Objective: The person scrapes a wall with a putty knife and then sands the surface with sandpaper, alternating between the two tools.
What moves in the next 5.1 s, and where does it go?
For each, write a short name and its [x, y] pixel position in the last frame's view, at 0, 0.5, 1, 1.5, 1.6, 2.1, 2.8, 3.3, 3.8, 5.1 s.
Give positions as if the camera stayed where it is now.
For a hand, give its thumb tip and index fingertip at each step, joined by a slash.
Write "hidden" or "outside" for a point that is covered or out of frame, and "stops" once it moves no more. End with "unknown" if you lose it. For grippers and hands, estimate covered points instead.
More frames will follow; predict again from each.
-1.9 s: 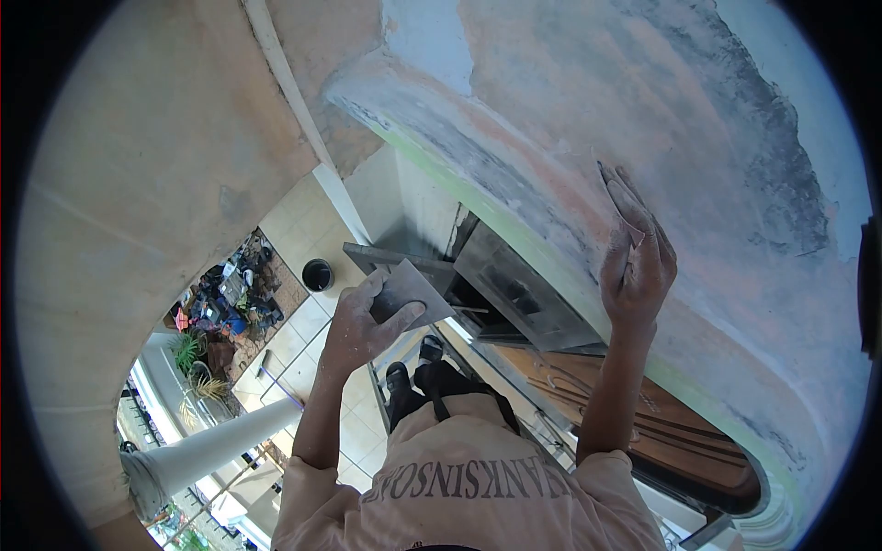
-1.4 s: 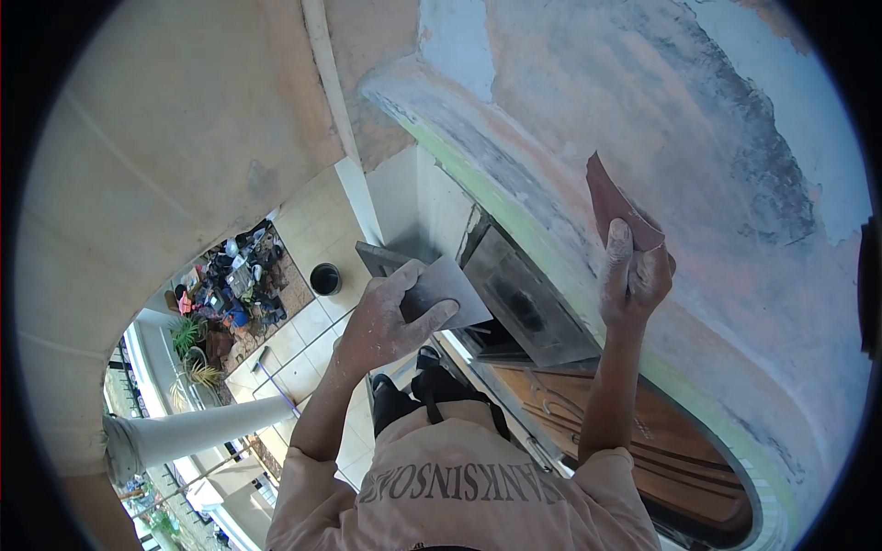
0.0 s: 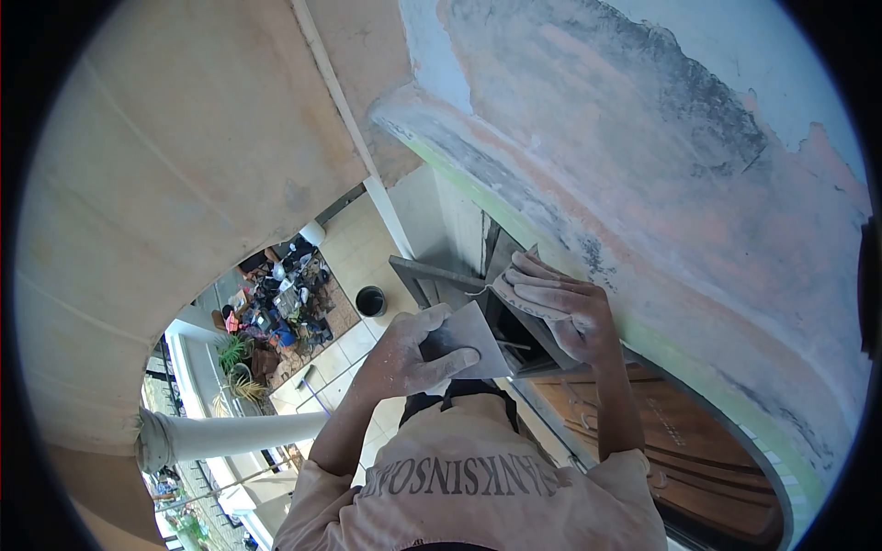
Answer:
metal putty knife: [455, 343] [446, 337] [442, 334] [443, 315] [435, 316] [453, 309] [440, 309] [455, 269] [451, 283] [436, 277]
folded sandpaper sheet: [528, 293] [515, 294] [508, 280] [519, 272] [492, 343] [511, 343] [544, 302] [553, 290] [544, 303] [527, 248]
left hand: [476, 362]/[458, 340] [460, 354]/[446, 331] [460, 361]/[450, 320] [466, 340]/[456, 305] [459, 343]/[454, 299] [479, 347]/[465, 298] [466, 337]/[450, 301] [495, 301]/[476, 255] [520, 311]/[483, 269] [477, 301]/[450, 264]
right hand: [526, 340]/[503, 311] [518, 332]/[501, 301] [516, 321]/[497, 292] [525, 311]/[509, 282] [508, 361]/[473, 355] [523, 343]/[497, 320] [537, 350]/[523, 316] [564, 302]/[553, 260] [545, 330]/[524, 309] [533, 267]/[520, 226]

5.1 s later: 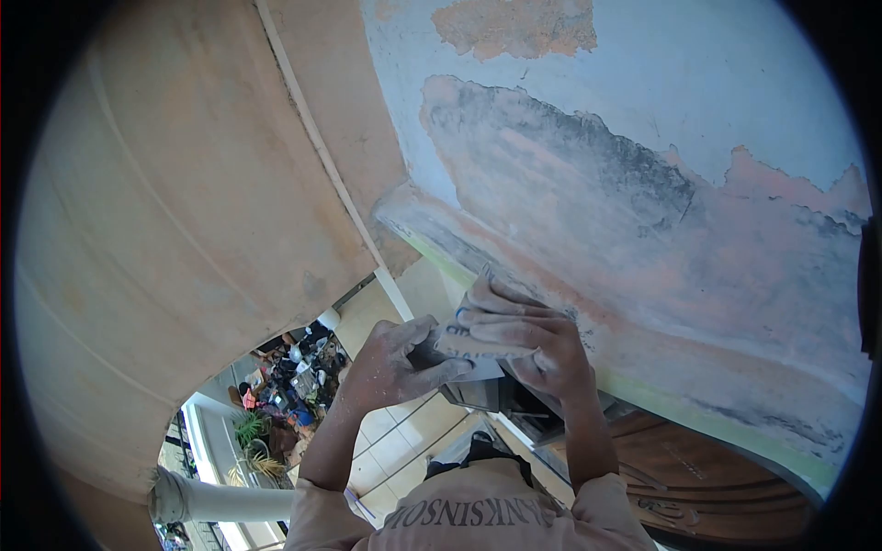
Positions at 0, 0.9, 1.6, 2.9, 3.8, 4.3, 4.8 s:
metal putty knife: [429, 354] [426, 342] [469, 332] [501, 312] [508, 317] [498, 312] [498, 302]
folded sandpaper sheet: [489, 328] [503, 345] [561, 294] [537, 352] [551, 360] [531, 372] [544, 352]
left hand: [461, 370]/[439, 344] [452, 364]/[437, 327] [485, 359]/[461, 302] [520, 350]/[509, 281] [529, 351]/[519, 293] [516, 345]/[516, 297] [515, 334]/[515, 297]
right hand: [497, 341]/[480, 313] [507, 358]/[490, 350] [549, 306]/[538, 297] [558, 376]/[518, 359] [570, 351]/[530, 339] [558, 370]/[524, 353] [561, 379]/[535, 355]

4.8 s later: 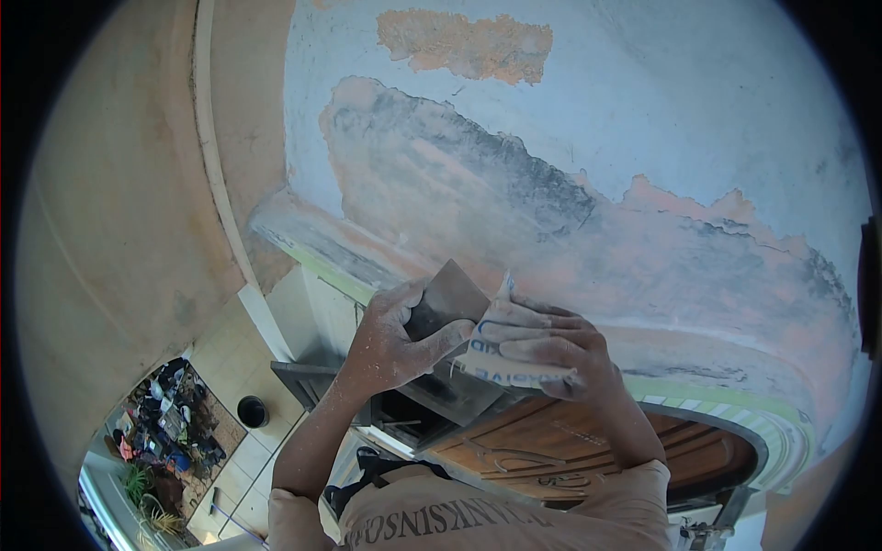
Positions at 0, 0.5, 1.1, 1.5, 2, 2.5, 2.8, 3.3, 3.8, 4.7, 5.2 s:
metal putty knife: [441, 306] [437, 334] [424, 359] [440, 370] [439, 375] [410, 362] [414, 356] [411, 353] [405, 360] [405, 367] [410, 378]
folded sandpaper sheet: [507, 343] [500, 343] [479, 372] [502, 303] [501, 312] [516, 320] [522, 315] [463, 350] [469, 338] [466, 348] [458, 346]
left hand: [470, 333]/[451, 301] [460, 362]/[437, 315] [447, 383]/[430, 326] [451, 387]/[428, 353] [457, 397]/[440, 358] [395, 347]/[427, 344] [407, 371]/[455, 363] [439, 356]/[431, 331] [435, 366]/[419, 341] [433, 371]/[423, 350] [439, 383]/[434, 363]
right hand: [523, 364]/[505, 347] [509, 377]/[491, 356] [496, 389]/[476, 379] [514, 323]/[502, 308] [512, 335]/[505, 319] [527, 339]/[512, 318] [524, 331]/[509, 310] [482, 371]/[460, 353] [481, 369]/[463, 345] [483, 365]/[460, 346] [469, 362]/[450, 346]

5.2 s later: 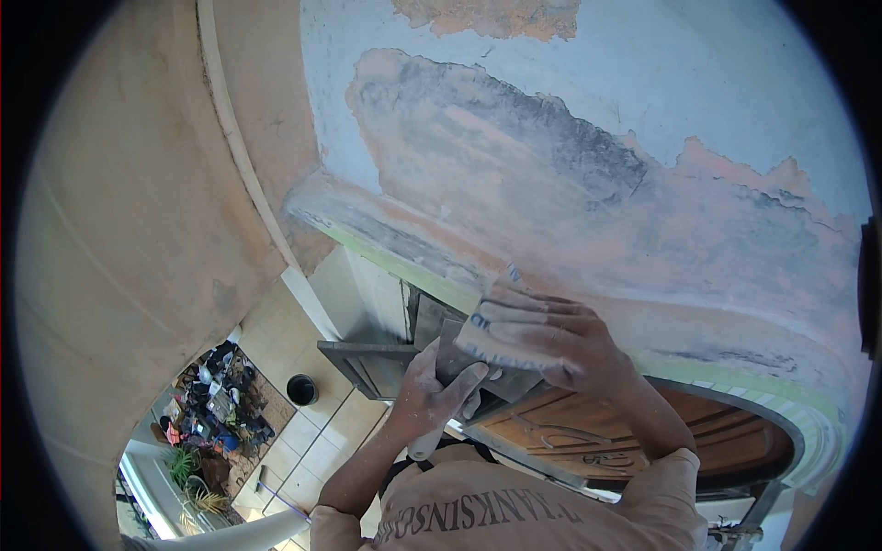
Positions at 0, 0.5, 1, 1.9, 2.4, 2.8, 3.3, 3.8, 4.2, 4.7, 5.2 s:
metal putty knife: [452, 361] [434, 422] [430, 436] [443, 366] [419, 364] [419, 357] [413, 358] [415, 357] [412, 358] [427, 351] [405, 362]
folded sandpaper sheet: [502, 328] [469, 360] [461, 376] [501, 301] [460, 318] [451, 315] [449, 310] [451, 314] [460, 302] [459, 303] [477, 302]
left hand: [482, 366]/[477, 344] [480, 373]/[476, 351] [481, 372]/[477, 351] [466, 373]/[457, 349] [440, 371]/[429, 350] [436, 357]/[428, 344] [428, 355]/[422, 340] [437, 352]/[432, 339] [429, 351]/[424, 340] [438, 368]/[433, 355] [424, 363]/[419, 349]
right hand: [514, 345]/[493, 328] [500, 358]/[476, 339] [484, 376]/[459, 361] [508, 329]/[494, 299] [477, 346]/[456, 315] [455, 346]/[431, 311] [459, 337]/[435, 301] [466, 345]/[443, 309] [474, 327]/[449, 293] [461, 342]/[439, 301] [474, 333]/[454, 296]

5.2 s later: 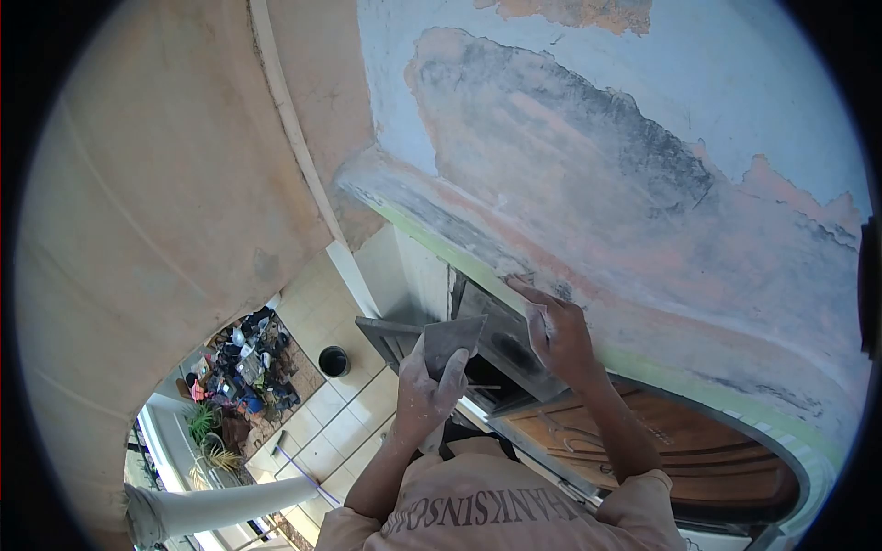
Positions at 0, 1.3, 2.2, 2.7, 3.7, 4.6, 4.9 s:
metal putty knife: [445, 353] [440, 328] [430, 343] [423, 343] [482, 306] [413, 276] [399, 241]
folded sandpaper sheet: [528, 299] [493, 315] [486, 350] [478, 353] [561, 288] stops
left hand: [465, 355]/[462, 341] [452, 327]/[450, 309] [442, 336]/[444, 321] [442, 338]/[442, 328] [487, 291]/[476, 266] [431, 278]/[401, 264] [432, 238]/[375, 245]
right hand: [521, 331]/[505, 291] [495, 339]/[479, 309] [494, 341]/[480, 313] [494, 342]/[472, 320] [560, 299]/[560, 278] [566, 290]/[560, 267] [558, 296]/[552, 272]

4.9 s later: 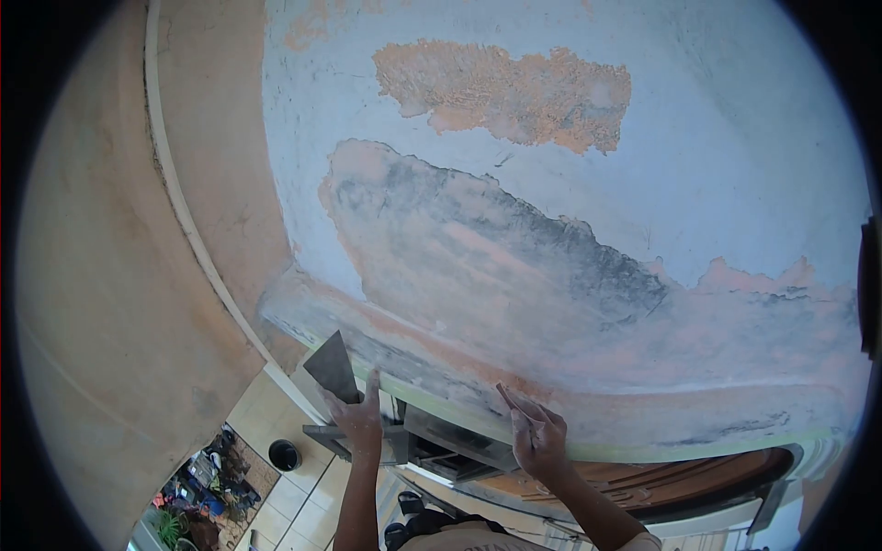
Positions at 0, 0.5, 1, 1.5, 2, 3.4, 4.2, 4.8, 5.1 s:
metal putty knife: [340, 377] [335, 372] [339, 370] [342, 375] [336, 372] [343, 372] [339, 367] [376, 394] [438, 449]
folded sandpaper sheet: [520, 405] [529, 402] [535, 403] [753, 546] [750, 504] [744, 513] [755, 513] [581, 409] [539, 416]
left hand: [374, 373]/[316, 382] [371, 367]/[310, 377] [372, 365]/[314, 369] [381, 364]/[323, 367] [371, 363]/[316, 368] [381, 366]/[320, 360] [380, 369]/[318, 359] [380, 403]/[368, 384] [439, 455]/[443, 432]
right hand: [517, 418]/[508, 397] [529, 412]/[520, 391] [536, 414]/[535, 397] [744, 550]/[752, 543] [743, 511]/[751, 504] [741, 523]/[744, 517] [751, 519]/[757, 514] [577, 419]/[571, 394] [530, 430]/[520, 401]

